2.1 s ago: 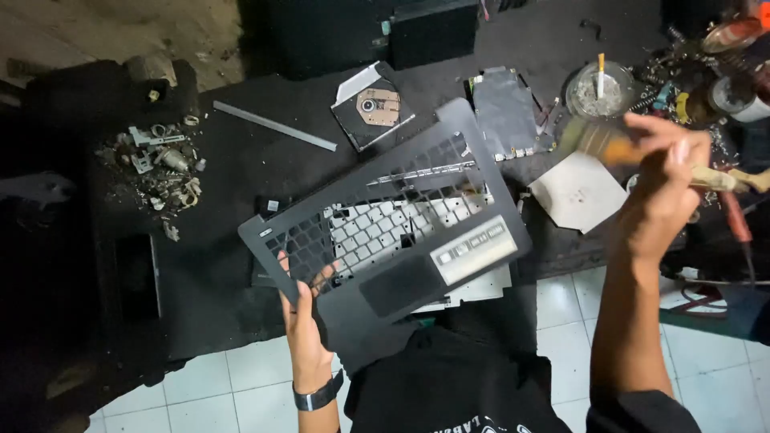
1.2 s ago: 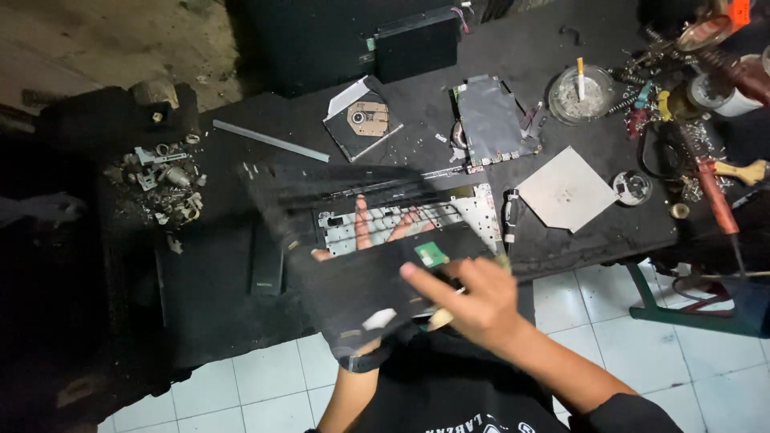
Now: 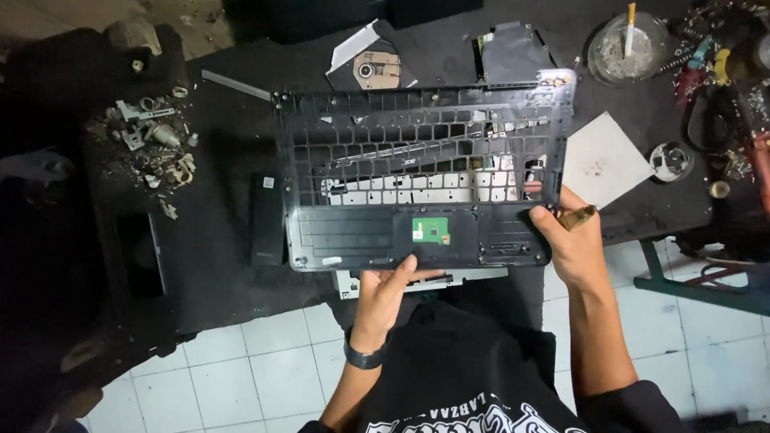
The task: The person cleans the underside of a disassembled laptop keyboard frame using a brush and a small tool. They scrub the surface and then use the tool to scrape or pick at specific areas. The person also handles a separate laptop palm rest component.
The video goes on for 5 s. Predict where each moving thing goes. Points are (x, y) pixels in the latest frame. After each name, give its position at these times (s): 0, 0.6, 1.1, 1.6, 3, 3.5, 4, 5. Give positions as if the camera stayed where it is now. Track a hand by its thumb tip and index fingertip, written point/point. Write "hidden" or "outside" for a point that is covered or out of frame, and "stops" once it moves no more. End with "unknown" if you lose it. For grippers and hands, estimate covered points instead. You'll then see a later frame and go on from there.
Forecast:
black laptop palm rest keyboard frame: (421, 178) (418, 175) (410, 174) (401, 177) (402, 184) (406, 186) (403, 186) (411, 192)
wooden-handled paintbrush: (576, 218) (575, 221) (563, 222) stops
left hand: (427, 280)/(410, 257) (435, 275)/(420, 246) (438, 263)/(422, 229) (451, 259)/(436, 223) (379, 235)/(360, 209) (406, 263)/(393, 241) (424, 259)/(400, 224) (404, 242)/(390, 209)
right hand: (533, 203)/(532, 181) (533, 202)/(531, 184) (525, 203)/(520, 186) (514, 210)/(509, 195) (518, 210)/(513, 196) (520, 208)/(514, 194) (515, 211)/(511, 196) (526, 206)/(514, 193)

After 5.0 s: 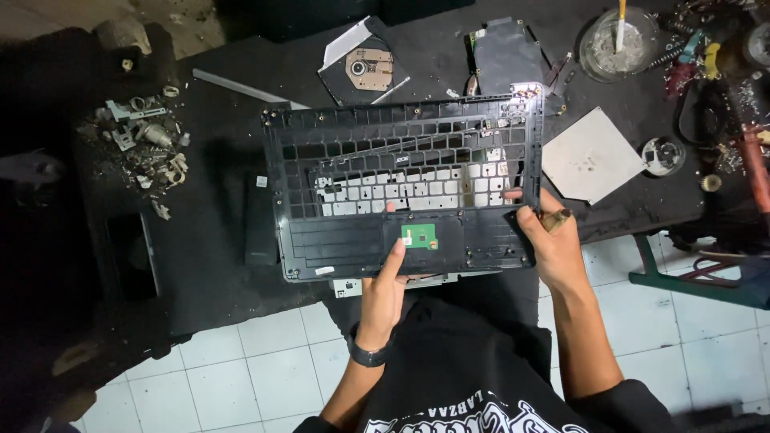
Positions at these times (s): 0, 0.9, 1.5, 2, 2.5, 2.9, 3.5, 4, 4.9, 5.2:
black laptop palm rest keyboard frame: (405, 189) (420, 207) (407, 221) (401, 231) (399, 229) (399, 230) (405, 226) (398, 228) stops
wooden-handled paintbrush: (553, 220) (556, 245) (586, 268) (397, 299) (284, 288) (290, 217) (463, 284) (434, 277) (256, 267) (278, 213)
left hand: (399, 239)/(384, 207) (387, 273)/(396, 292) (383, 289)/(376, 319) (381, 293)/(399, 301) (381, 292)/(396, 296) (377, 290)/(381, 297) (382, 287)/(383, 301) (381, 292)/(393, 293) (383, 296)/(374, 312) (384, 295)/(374, 312)
right hand: (520, 202)/(508, 188) (516, 221)/(514, 195) (580, 214)/(569, 227) (415, 272)/(414, 275) (311, 275)/(334, 263) (314, 206)/(330, 199) (448, 288)/(460, 282) (433, 252)/(432, 256) (286, 252)/(300, 241) (326, 199)/(342, 188)

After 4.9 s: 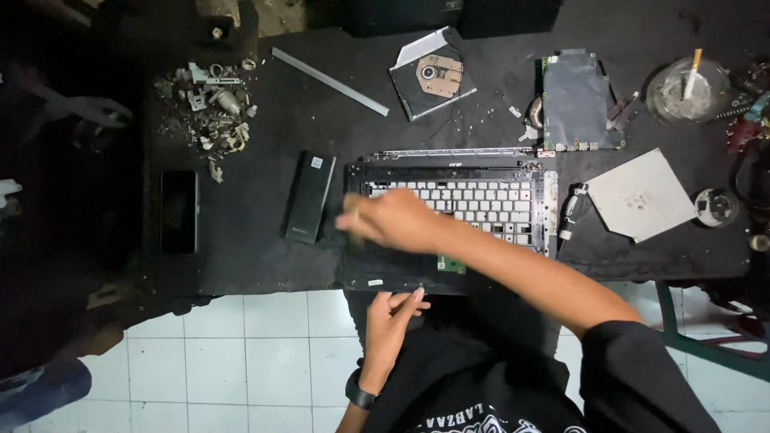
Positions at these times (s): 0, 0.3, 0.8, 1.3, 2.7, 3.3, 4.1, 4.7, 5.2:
wooden-handled paintbrush: (354, 220) (383, 175) (532, 247) (495, 293) (650, 172) (668, 174) stops
black and silver screwdriver: (573, 213) (573, 213) (573, 213) (573, 213) (573, 213) (578, 202) (605, 148) (591, 149) (579, 159)
left hand: (420, 291)/(406, 306) (420, 290)/(407, 305) (423, 289)/(422, 295) (423, 290)/(426, 299) (401, 293)/(394, 295) (414, 279)/(431, 304) (379, 296)/(345, 286) stops
right hand: (342, 227)/(354, 221) (386, 186)/(404, 178) (512, 250)/(536, 281) (460, 296)/(462, 296) (615, 219)/(627, 209) (560, 220)/(576, 202) (585, 164)/(644, 130) (573, 162)/(624, 137) (561, 173)/(606, 147)

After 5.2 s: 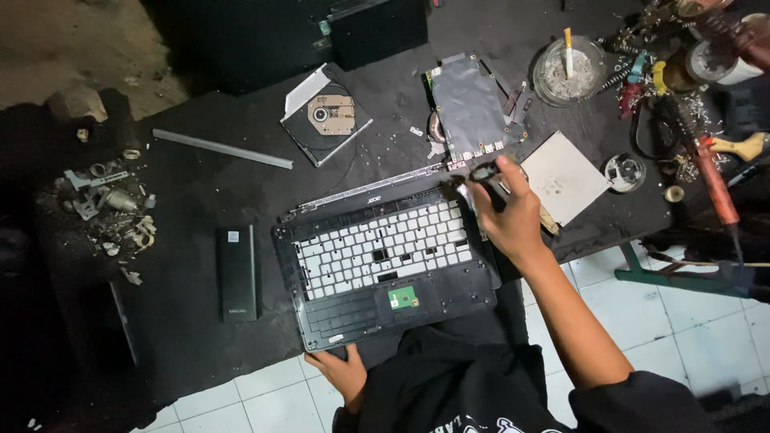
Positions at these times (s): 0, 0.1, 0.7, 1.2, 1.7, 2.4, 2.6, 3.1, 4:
black and silver screwdriver: (484, 172) (493, 172) (483, 175) (488, 172) (482, 173) (529, 215) (539, 260) (523, 269) (517, 269)
right hand: (472, 187)/(500, 161) (480, 185)/(515, 164) (471, 187)/(501, 164) (471, 184)/(509, 164) (466, 184)/(503, 165) (502, 220)/(556, 216) (515, 266)/(565, 262) (502, 274)/(547, 270) (497, 276)/(538, 271)

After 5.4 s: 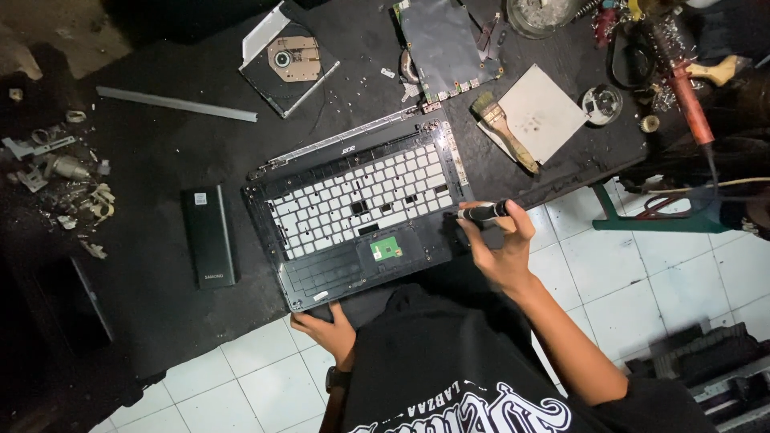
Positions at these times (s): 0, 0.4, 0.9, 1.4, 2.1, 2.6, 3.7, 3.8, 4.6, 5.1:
black and silver screwdriver: (481, 213) (478, 214) (499, 235) (484, 244) (504, 250) (462, 262) (444, 258) (440, 254) (418, 228) (391, 230)
right hand: (461, 223)/(505, 204) (460, 223)/(501, 208) (476, 245)/(527, 230) (467, 249)/(511, 230) (485, 252)/(535, 239) (442, 268)/(487, 251) (429, 263)/(458, 253) (429, 259)/(454, 252) (412, 230)/(427, 216) (387, 240)/(404, 215)

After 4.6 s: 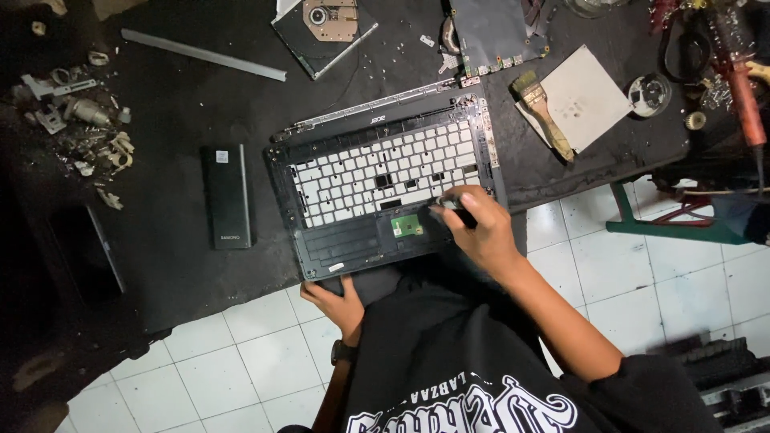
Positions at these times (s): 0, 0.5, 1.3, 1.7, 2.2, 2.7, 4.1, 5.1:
black and silver screwdriver: (450, 204) (418, 205) (398, 248) (383, 268) (374, 265) (336, 278) (310, 286) (306, 228)
right hand: (441, 207)/(462, 192) (412, 216)/(435, 190) (390, 260)/(402, 227) (388, 269)/(379, 265) (373, 269)/(377, 254) (337, 284)/(334, 262) (311, 293)/(318, 288) (310, 242)/(311, 210)

